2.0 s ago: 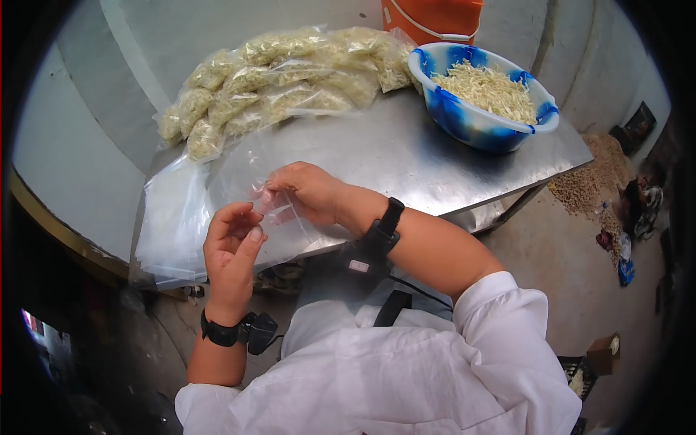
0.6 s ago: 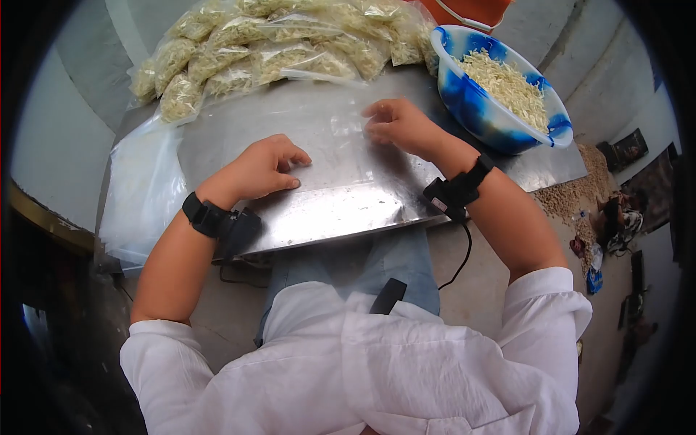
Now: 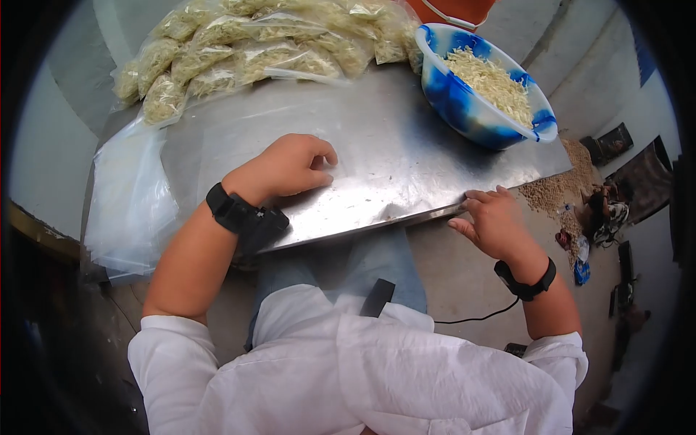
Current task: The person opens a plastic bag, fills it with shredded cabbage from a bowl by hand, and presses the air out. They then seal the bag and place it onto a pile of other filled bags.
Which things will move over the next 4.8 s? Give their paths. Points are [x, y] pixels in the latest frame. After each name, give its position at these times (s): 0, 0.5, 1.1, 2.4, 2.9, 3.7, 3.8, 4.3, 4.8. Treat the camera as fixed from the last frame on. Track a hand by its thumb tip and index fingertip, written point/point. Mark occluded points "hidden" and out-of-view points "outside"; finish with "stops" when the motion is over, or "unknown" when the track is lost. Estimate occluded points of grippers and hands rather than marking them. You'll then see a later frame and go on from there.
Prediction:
clear plastic zip bag: [304, 136] [301, 130] [279, 147] [291, 148] [291, 148] [286, 147] [285, 148] [287, 147] [283, 155]
left hand: [323, 181]/[327, 167] [336, 171]/[335, 165] [310, 157]/[322, 134] [324, 159]/[335, 149] [333, 160]/[333, 153] [331, 161]/[335, 152] stops
right hand: [450, 225]/[456, 188] [404, 130]/[385, 115] [390, 140]/[367, 139] [494, 191]/[475, 189] [501, 182]/[492, 184] [494, 177]/[482, 173] [502, 186]/[492, 183] [499, 199]/[486, 193] [498, 211]/[491, 211]

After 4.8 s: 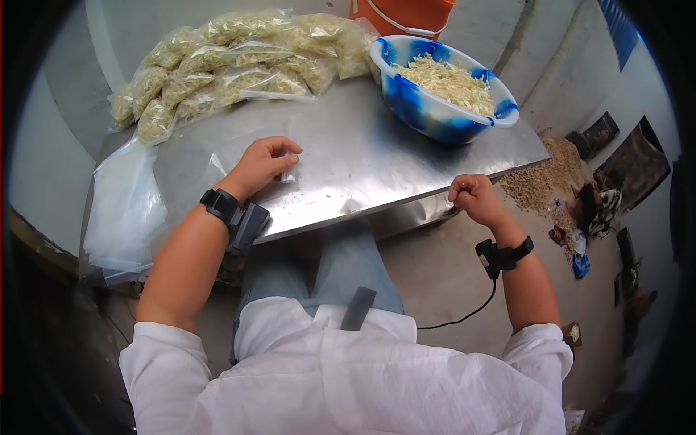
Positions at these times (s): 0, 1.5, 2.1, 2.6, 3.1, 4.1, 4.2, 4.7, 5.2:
clear plastic zip bag: [252, 161] [258, 155] [260, 159] [257, 162] [267, 155] [280, 156] [281, 156] [279, 152] [295, 146]
left hand: [295, 162]/[300, 154] [287, 167]/[296, 156] [285, 164]/[294, 156] [285, 159]/[291, 152] [292, 168]/[302, 158] [292, 139]/[293, 139] [292, 143]/[293, 145] [296, 146]/[296, 153] [287, 146]/[283, 147]
right hand: [460, 197]/[452, 198] [373, 107]/[353, 108] [418, 156]/[416, 159] [456, 192]/[434, 171] [316, 170]/[308, 156] [294, 157]/[301, 133] [294, 159]/[302, 133] [288, 167]/[298, 129] [316, 149]/[314, 136]

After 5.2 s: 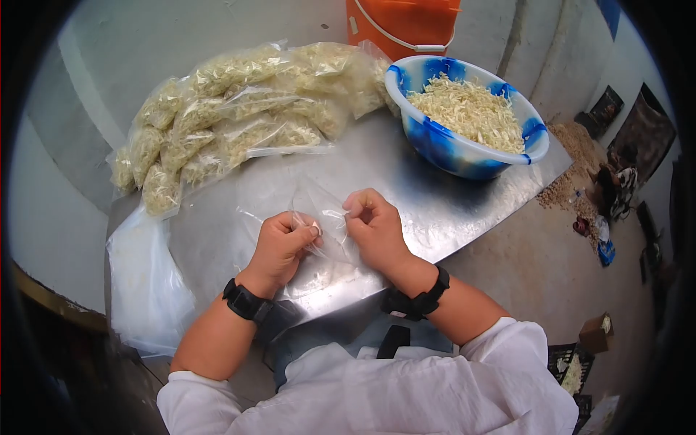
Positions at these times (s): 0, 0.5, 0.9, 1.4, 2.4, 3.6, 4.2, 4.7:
left hand: [315, 227]/[311, 230] [296, 212]/[300, 210] [298, 213]/[304, 225] [293, 210]/[301, 214] [316, 214]/[320, 214] [315, 218]/[320, 211] [313, 217]/[320, 214] [297, 209]/[301, 215]
right hand: [347, 219]/[342, 204] [354, 220]/[335, 204] [370, 220]/[353, 206] [363, 226]/[347, 209] [500, 129]/[492, 101] [502, 148]/[499, 128] [497, 154]/[488, 120] [497, 147]/[491, 123]

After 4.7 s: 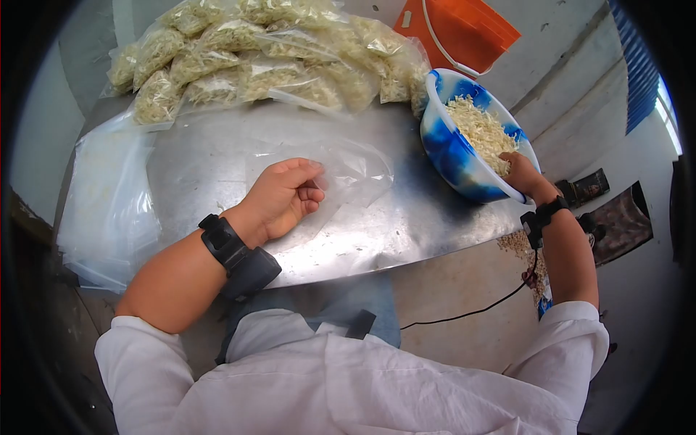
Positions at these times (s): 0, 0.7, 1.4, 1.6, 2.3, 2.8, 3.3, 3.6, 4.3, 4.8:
clear plastic zip bag: [348, 177] [350, 193] [351, 196] [346, 198] [333, 202] [325, 212] [340, 199] [338, 195] [336, 176] [341, 178]
handful of shredded cabbage: [505, 163] [521, 134] [413, 141] [377, 158] [340, 181] [338, 191] [348, 174] [344, 170] [345, 165] [340, 173]
left hand: [317, 165]/[319, 172] [326, 177]/[329, 177] [327, 178]/[333, 173] [329, 178]/[334, 172] [321, 181]/[333, 162] [324, 174]/[340, 161] [338, 198]/[331, 188] [350, 213]/[343, 206] [328, 178]/[324, 175] [327, 176]/[328, 170]
right hand: [499, 179]/[501, 157] [520, 144]/[522, 124] [411, 150]/[411, 122] [371, 168]/[374, 146] [338, 199]/[327, 177] [335, 207]/[331, 196] [345, 194]/[344, 184] [330, 184]/[324, 169] [346, 190]/[342, 167] [339, 184]/[336, 168]

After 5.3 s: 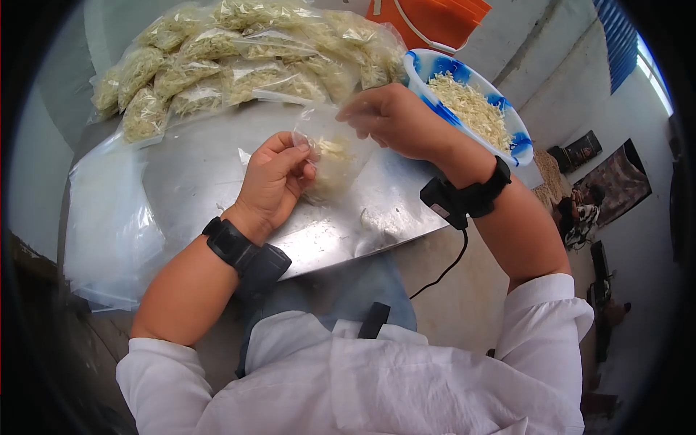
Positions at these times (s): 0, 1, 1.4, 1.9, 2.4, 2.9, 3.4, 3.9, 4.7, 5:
clear plastic zip bag: [328, 158] [336, 156] [333, 153] [326, 154] [330, 154] [326, 151] [332, 151] [331, 144] [332, 150] [332, 155]
handful of shredded cabbage: [327, 165] [334, 159] [332, 161] [325, 163] [329, 162] [327, 159] [331, 149] [331, 145] [332, 149] [332, 152]
right hand: [355, 126]/[342, 123] [373, 143]/[377, 138] [340, 125]/[338, 114] [352, 185]/[345, 176] [354, 220]/[356, 215] [465, 90]/[459, 88] [486, 98]/[491, 93] [465, 100]/[468, 88] [438, 107]/[419, 96] [474, 134]/[449, 113]

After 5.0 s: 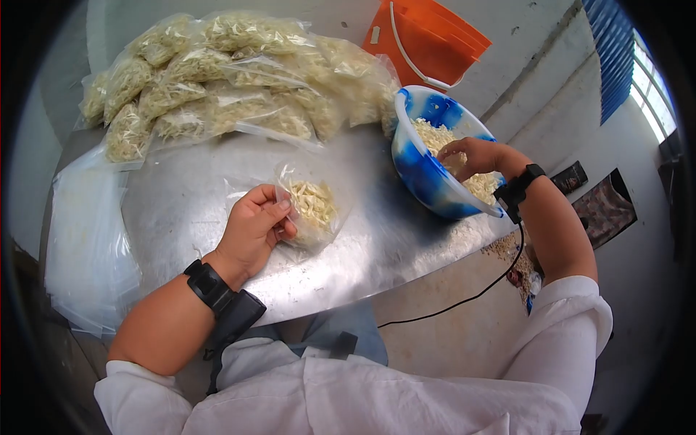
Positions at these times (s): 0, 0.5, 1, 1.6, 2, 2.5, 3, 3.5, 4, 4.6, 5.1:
clear plastic zip bag: [311, 209] [312, 205] [312, 206] [313, 208] [313, 207] [312, 208] [314, 209] [314, 209] [301, 220] [299, 224] [298, 226]
handful of shredded cabbage: hidden hidden hidden hidden hidden [470, 168] [499, 121] [370, 134] [310, 195] [313, 207] [310, 210]
left hand: [285, 202]/[287, 199] [285, 200]/[285, 199] [285, 201]/[285, 199] [285, 202]/[285, 199] [286, 202]/[286, 200] [284, 200]/[286, 201] [286, 199]/[287, 198] [285, 198]/[290, 198] [282, 196]/[291, 196] [277, 191]/[282, 194] [274, 190]/[283, 195]
right hand: [460, 184]/[437, 159] [434, 187]/[412, 169] [446, 190]/[431, 173] [472, 198]/[452, 160] [462, 198]/[449, 175] [474, 179]/[466, 156] [493, 128]/[492, 112] [346, 141]/[356, 112] [305, 213]/[305, 185] [313, 224]/[302, 200] [314, 228]/[295, 203]

